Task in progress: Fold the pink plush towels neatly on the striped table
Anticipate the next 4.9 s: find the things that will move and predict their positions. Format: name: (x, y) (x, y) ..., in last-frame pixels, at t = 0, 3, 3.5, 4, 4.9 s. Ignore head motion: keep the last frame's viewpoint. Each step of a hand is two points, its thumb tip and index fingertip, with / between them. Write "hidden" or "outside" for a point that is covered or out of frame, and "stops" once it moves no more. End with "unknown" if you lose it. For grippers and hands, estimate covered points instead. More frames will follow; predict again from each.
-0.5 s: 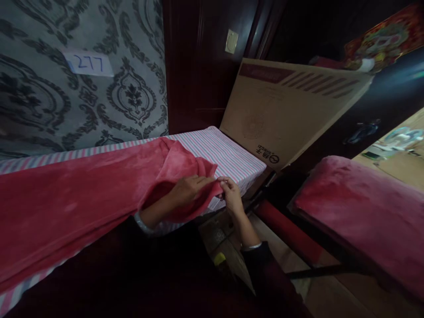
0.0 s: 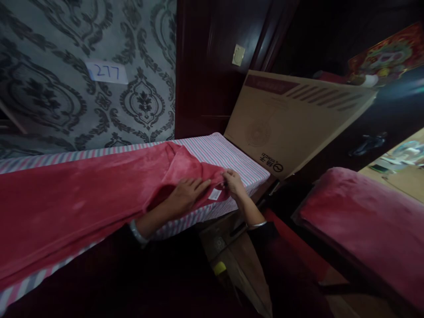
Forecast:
pink plush towel: (109, 190) (170, 173) (152, 163) (151, 166) (155, 163)
left hand: (196, 193)/(208, 183) (203, 142)/(205, 143) (208, 178)/(213, 177) (212, 181)/(218, 178) (214, 180)/(221, 175)
right hand: (218, 171)/(224, 173) (245, 148)/(247, 147) (250, 151)/(250, 151) (251, 156)/(251, 157) unknown

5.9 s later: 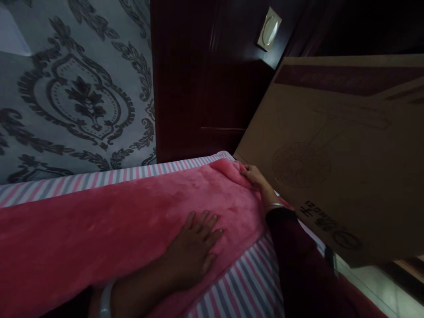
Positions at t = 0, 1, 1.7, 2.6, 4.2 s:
pink plush towel: (96, 229) (96, 234) (86, 235) (86, 235) (99, 255)
left hand: (213, 255)/(224, 233) (215, 257)/(225, 233) (214, 257)/(225, 233) (220, 257)/(225, 230) (181, 171)/(174, 175)

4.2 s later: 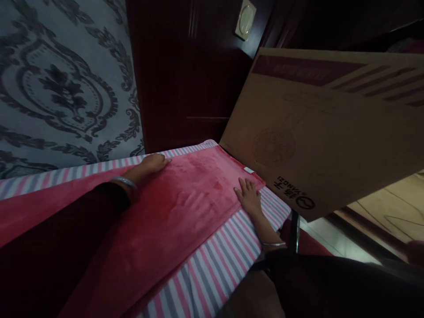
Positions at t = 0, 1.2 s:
pink plush towel: (99, 238) (118, 187)
left hand: (170, 160)/(164, 165) (190, 154)/(185, 153)

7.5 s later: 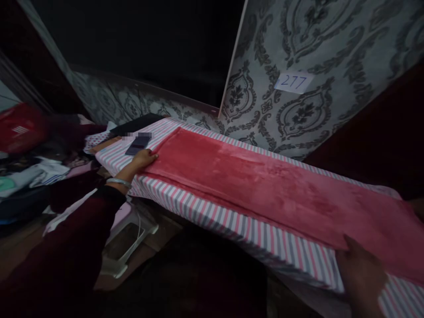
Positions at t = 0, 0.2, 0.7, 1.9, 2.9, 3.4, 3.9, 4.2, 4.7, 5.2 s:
pink plush towel: (268, 187) (265, 190) (266, 189) (265, 182) (263, 177) (262, 174) (282, 188) (282, 188) (272, 190) (275, 192)
right hand: (342, 243)/(347, 233) (341, 244)/(346, 231) (336, 238)/(340, 226) (243, 205)/(240, 200) unknown

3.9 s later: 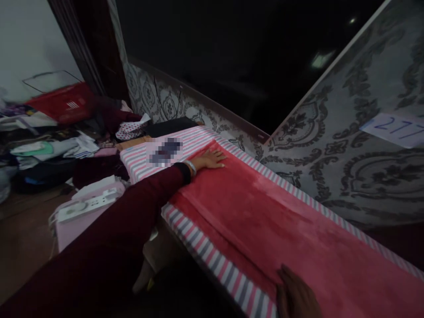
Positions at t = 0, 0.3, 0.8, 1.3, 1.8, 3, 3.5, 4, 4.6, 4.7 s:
pink plush towel: (335, 263) (335, 263) (323, 269) (328, 275) (333, 278) (325, 261) (323, 260) (328, 267) (322, 248) (326, 250)
left hand: (223, 168)/(224, 159) (205, 180)/(212, 170) (176, 187)/(185, 177) (202, 162)/(205, 149) (160, 191)/(170, 188) (192, 184)/(198, 176) (189, 187)/(193, 181) (178, 184)/(184, 183) (227, 165)/(231, 168) (225, 163)/(227, 167)

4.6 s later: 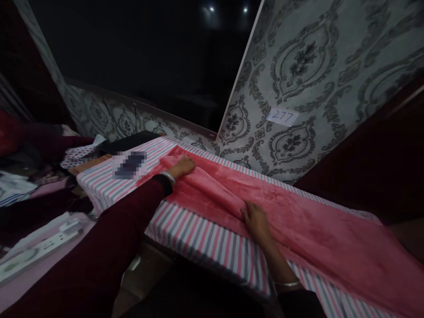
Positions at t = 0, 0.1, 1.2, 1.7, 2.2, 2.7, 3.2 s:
left hand: (192, 165)/(196, 167) (190, 164)/(193, 167) (147, 195)/(156, 187) (182, 175)/(184, 177) (202, 160)/(203, 162) (203, 157)/(203, 158) (184, 166)/(184, 158)
right hand: (244, 207)/(242, 202) (245, 208)/(242, 202) (235, 229)/(232, 223) (231, 219)/(227, 215) (223, 223)/(218, 216) (224, 222)/(218, 215) (220, 225)/(220, 206)

